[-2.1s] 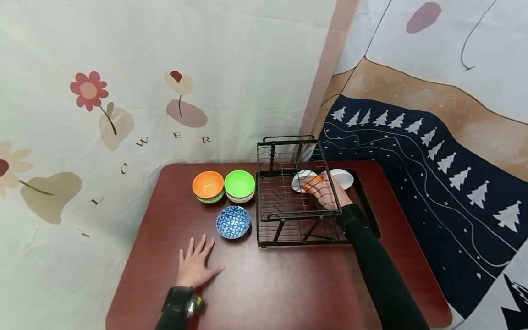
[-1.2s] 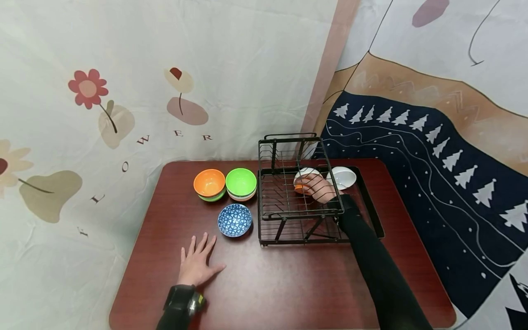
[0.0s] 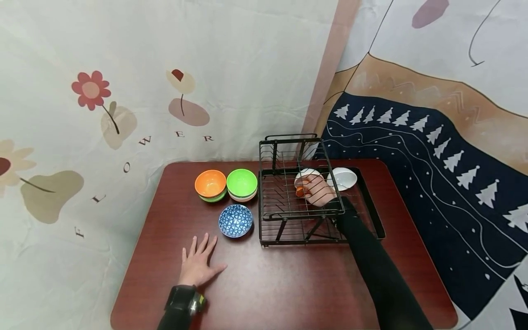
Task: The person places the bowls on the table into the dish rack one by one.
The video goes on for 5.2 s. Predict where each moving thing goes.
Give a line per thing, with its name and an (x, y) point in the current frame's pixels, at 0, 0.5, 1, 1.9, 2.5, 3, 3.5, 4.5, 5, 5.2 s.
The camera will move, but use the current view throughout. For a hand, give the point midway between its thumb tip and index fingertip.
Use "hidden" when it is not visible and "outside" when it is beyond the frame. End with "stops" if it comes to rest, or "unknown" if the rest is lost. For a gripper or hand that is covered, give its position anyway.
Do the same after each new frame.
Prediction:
blue and white patterned bowl: (236, 222) (236, 222) (236, 222) (236, 222) (236, 222) (236, 222) (238, 222) (249, 255) (267, 262) (281, 266)
right hand: (303, 184) (302, 188) (321, 189) (372, 243) (366, 254) (364, 255) (364, 255) (368, 253) (319, 254) (294, 252)

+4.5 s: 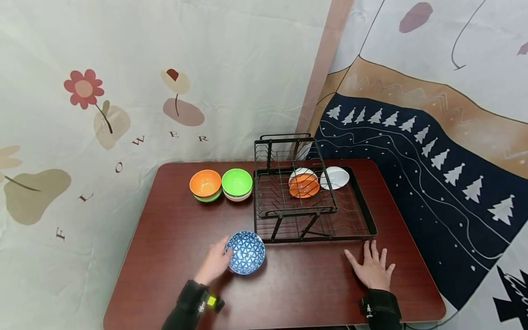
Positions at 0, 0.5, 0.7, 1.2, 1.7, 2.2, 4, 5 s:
blue and white patterned bowl: (245, 253) (263, 260) (277, 264) (279, 265) (319, 254) (363, 246) (301, 197) (306, 195)
left hand: (230, 245) (252, 250) (267, 254) (274, 255) (244, 252) (220, 249) unknown
right hand: (361, 250) (314, 251) (290, 249) (286, 250) (330, 241) (376, 236) (308, 184) (320, 193)

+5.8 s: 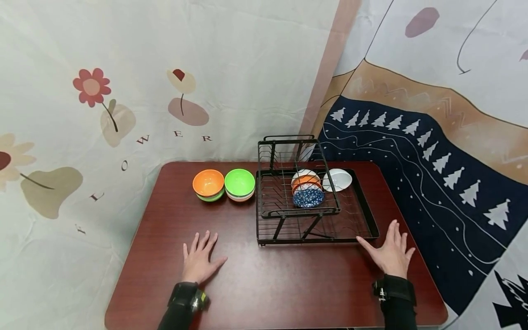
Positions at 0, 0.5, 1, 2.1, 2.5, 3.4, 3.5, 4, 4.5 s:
orange bowl: (208, 183) (208, 183) (208, 183) (212, 200) (226, 215) (230, 213) (229, 212) (246, 244) (252, 249)
green bowl: (211, 199) (211, 199) (211, 199) (219, 215) (231, 231) stops
green bowl: (211, 201) (211, 201) (211, 201) (219, 218) (230, 234) (233, 236) (233, 236) hidden hidden
left hand: (222, 248) (222, 248) (201, 212) (203, 202) (214, 213) (216, 208) (217, 210) (236, 237) (244, 243)
right hand: (380, 232) (367, 247) unknown

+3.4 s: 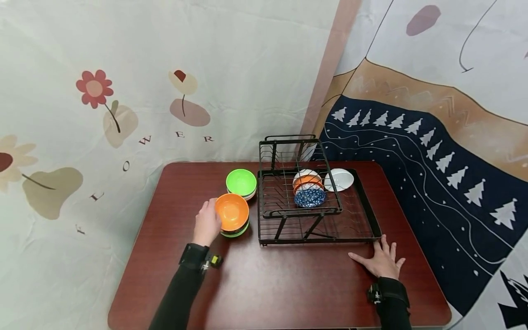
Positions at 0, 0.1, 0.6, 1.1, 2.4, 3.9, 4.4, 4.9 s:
orange bowl: (232, 213) (231, 213) (247, 244) (253, 249) (324, 252) (306, 204) (309, 202) (311, 202)
left hand: (218, 208) (218, 210) (238, 237) (245, 243) (248, 254) unknown
right hand: (368, 250) (368, 250) (368, 250) (375, 247) (335, 241) (306, 200) (314, 201) (325, 199)

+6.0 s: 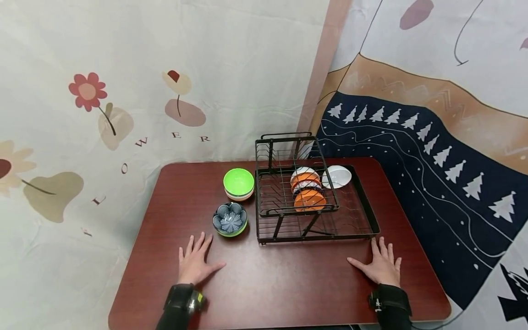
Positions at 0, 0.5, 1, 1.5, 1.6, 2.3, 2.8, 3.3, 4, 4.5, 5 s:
gray-blue flower-shaped bowl: (229, 218) (229, 218) (231, 218) (229, 217) (227, 216) (248, 242) (257, 246) (275, 254) (287, 261) (343, 249) (380, 246)
left hand: (218, 251) (210, 230) (215, 220) (214, 212) (214, 212) (235, 239) (246, 241) (262, 243) (279, 250) (237, 255) (218, 249)

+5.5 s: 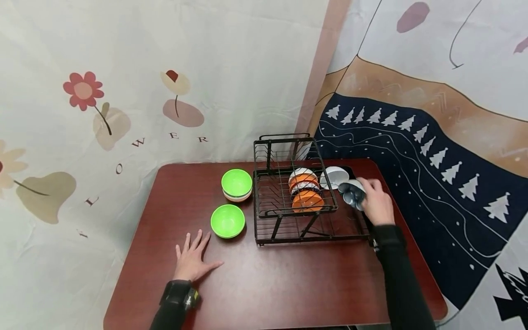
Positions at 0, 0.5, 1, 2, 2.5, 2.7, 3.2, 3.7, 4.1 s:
gray-blue flower-shaped bowl: (352, 194) (334, 183) stops
green bowl: (228, 221) (228, 221) (228, 221) (228, 221) (228, 221) (228, 221) (227, 221) (223, 218) (217, 227)
right hand: (366, 191) (338, 183) (337, 179) (372, 216) (369, 245) (366, 248) stops

